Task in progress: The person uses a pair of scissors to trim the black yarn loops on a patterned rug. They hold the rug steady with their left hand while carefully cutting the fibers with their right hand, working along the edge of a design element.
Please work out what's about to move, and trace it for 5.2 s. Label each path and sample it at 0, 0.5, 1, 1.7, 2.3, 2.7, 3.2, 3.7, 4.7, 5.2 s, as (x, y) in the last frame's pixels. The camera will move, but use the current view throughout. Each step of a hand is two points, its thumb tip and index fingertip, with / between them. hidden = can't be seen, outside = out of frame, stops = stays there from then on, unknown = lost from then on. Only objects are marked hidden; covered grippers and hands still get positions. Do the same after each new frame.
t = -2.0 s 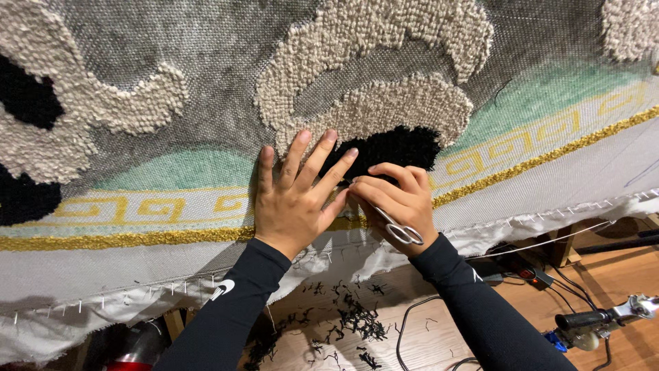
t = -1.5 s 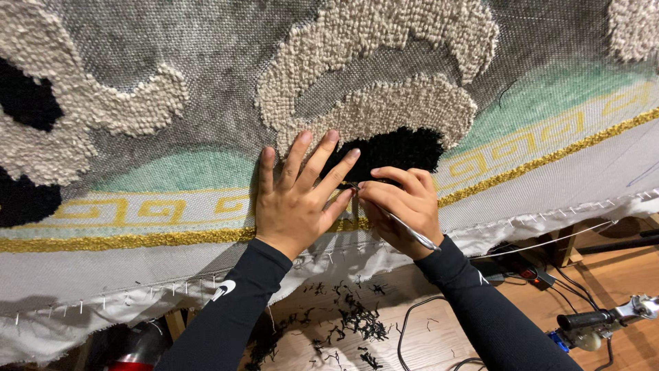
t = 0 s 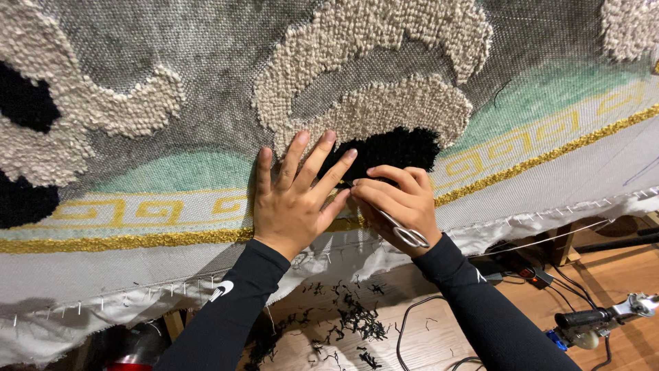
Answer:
silver metal scissors: (388, 216) (393, 217) (385, 216) (388, 216) (397, 217) (402, 217) (394, 216) stops

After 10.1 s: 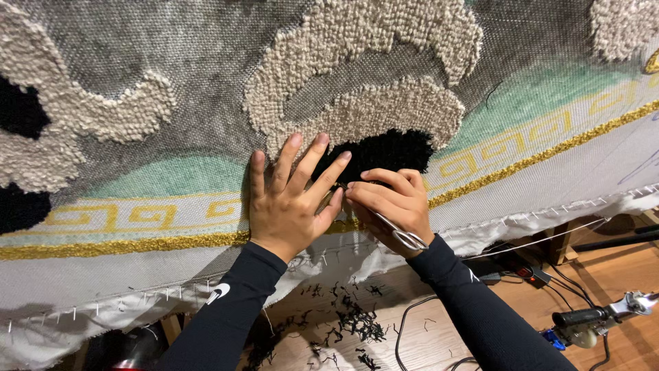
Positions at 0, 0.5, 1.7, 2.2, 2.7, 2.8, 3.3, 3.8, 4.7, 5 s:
silver metal scissors: (385, 220) (390, 220) (388, 220) (406, 217) (449, 200) (446, 199) (445, 191) (424, 194) (404, 188) (408, 188)
left hand: (340, 190)/(346, 156) (341, 191)/(346, 155) (340, 192)/(347, 156) (343, 195)/(344, 156) (348, 202)/(332, 156) (348, 206)/(333, 157) (350, 238)/(343, 187) (376, 215)/(368, 164) (364, 219)/(360, 172) (368, 220)/(361, 170)
right hand: (350, 201)/(351, 193) (355, 201)/(357, 195) (353, 199)/(355, 193) (374, 198)/(374, 193) (416, 191)/(414, 174) (416, 190)/(423, 170) (411, 184)/(412, 167) (388, 178)/(390, 168) (373, 172)/(372, 162) (376, 173)/(375, 164)

